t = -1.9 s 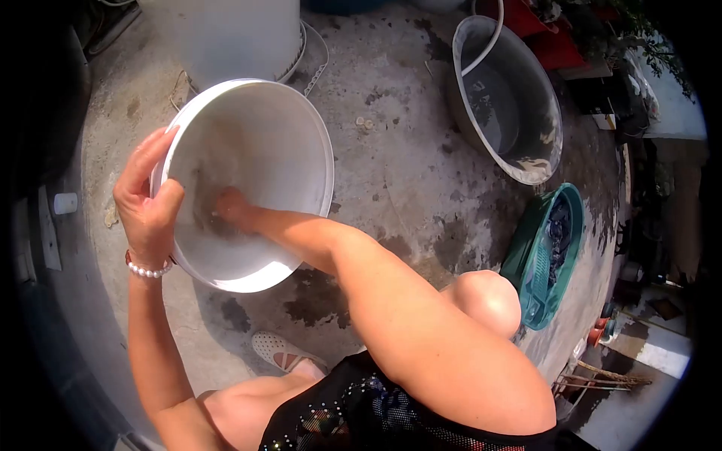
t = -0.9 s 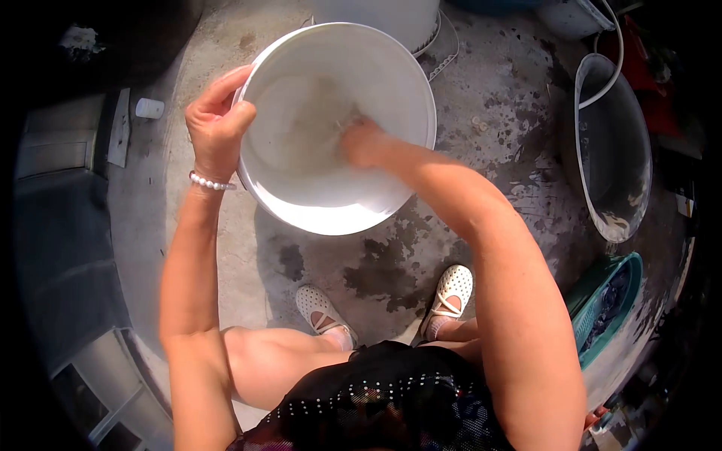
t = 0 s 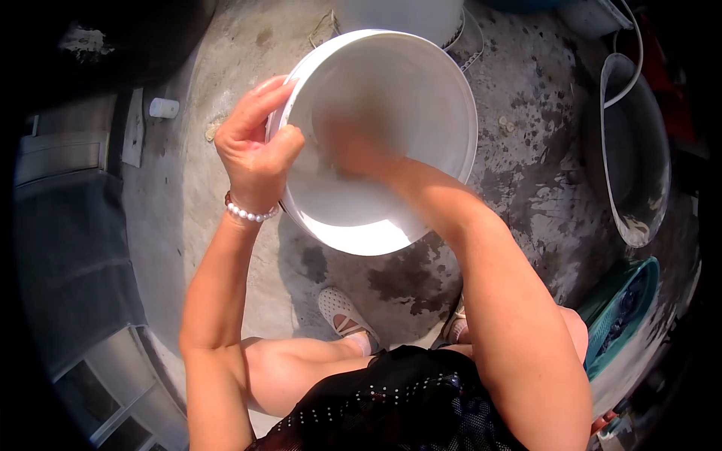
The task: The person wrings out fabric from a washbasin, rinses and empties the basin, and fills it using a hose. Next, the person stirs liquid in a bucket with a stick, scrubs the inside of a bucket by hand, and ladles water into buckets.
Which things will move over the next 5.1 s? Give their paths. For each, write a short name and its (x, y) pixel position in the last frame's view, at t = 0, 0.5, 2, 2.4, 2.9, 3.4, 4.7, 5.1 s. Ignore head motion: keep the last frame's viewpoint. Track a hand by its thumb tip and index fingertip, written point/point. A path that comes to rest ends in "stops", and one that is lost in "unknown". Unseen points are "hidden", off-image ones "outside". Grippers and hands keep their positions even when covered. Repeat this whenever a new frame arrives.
small white bucket with blue label: (372, 141) (358, 127) (448, 122) (474, 124) (487, 102) (381, 106) (313, 109) (313, 109)
left hand: (288, 129)/(294, 83) (260, 124)/(260, 86) (374, 60)/(366, 58) (436, 67)/(428, 57) (355, 96)/(364, 107) (186, 111)/(246, 82) (152, 333)/(160, 339) (68, 337)/(85, 351)
right hand: (333, 152)/(329, 126) (294, 186)/(316, 196) (547, 116)/(529, 97) (570, 123)/(554, 102) (516, 169)/(514, 127) (410, 207)/(391, 187) unknown

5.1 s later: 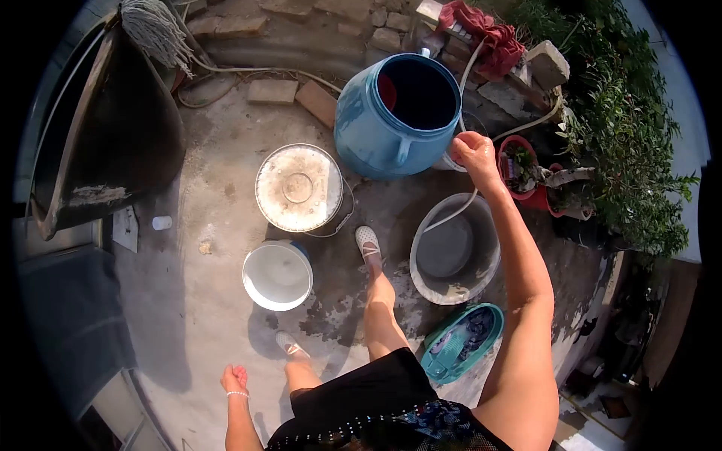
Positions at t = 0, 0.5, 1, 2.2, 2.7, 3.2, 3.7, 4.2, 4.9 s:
large plain white bucket: (302, 191) (302, 191) (302, 191) (302, 191) (302, 191) (302, 191) (302, 191) (301, 195) (264, 176)
red plastic ladle: (387, 92) (384, 103) (397, 101) (406, 108) (288, 288) (258, 304) (385, 109) (399, 97) hidden
left hand: (230, 363)/(234, 365) (281, 316)/(286, 320) (317, 306)/(322, 309) (305, 217)/(312, 218) (275, 279)/(278, 278) (270, 290)/(276, 284) (295, 240)/(296, 242) (295, 225)/(295, 231) (218, 202)/(218, 207)
right hand: (452, 142)/(450, 143) (387, 131)/(388, 127) (392, 120)/(397, 122) (454, 125)/(456, 138) (327, 291)/(335, 297) (308, 307)/(300, 299) (417, 160)/(414, 166) (426, 100)/(423, 105) (338, 186)/(350, 185)

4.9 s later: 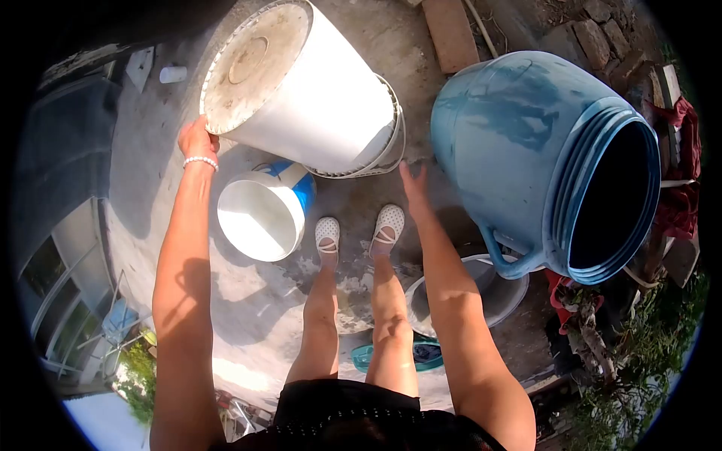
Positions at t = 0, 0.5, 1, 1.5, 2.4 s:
large plain white bucket: (305, 92) (295, 125) (339, 169) stops
left hand: (206, 113)/(203, 121) (188, 115)/(190, 120) (208, 179)/(247, 176) (242, 219)/(242, 212) (233, 391)/(233, 386)
right hand: (401, 166)/(417, 167) (370, 156)/(365, 141) (239, 149)/(257, 155) (353, 339)/(359, 335) (390, 429)/(394, 429)

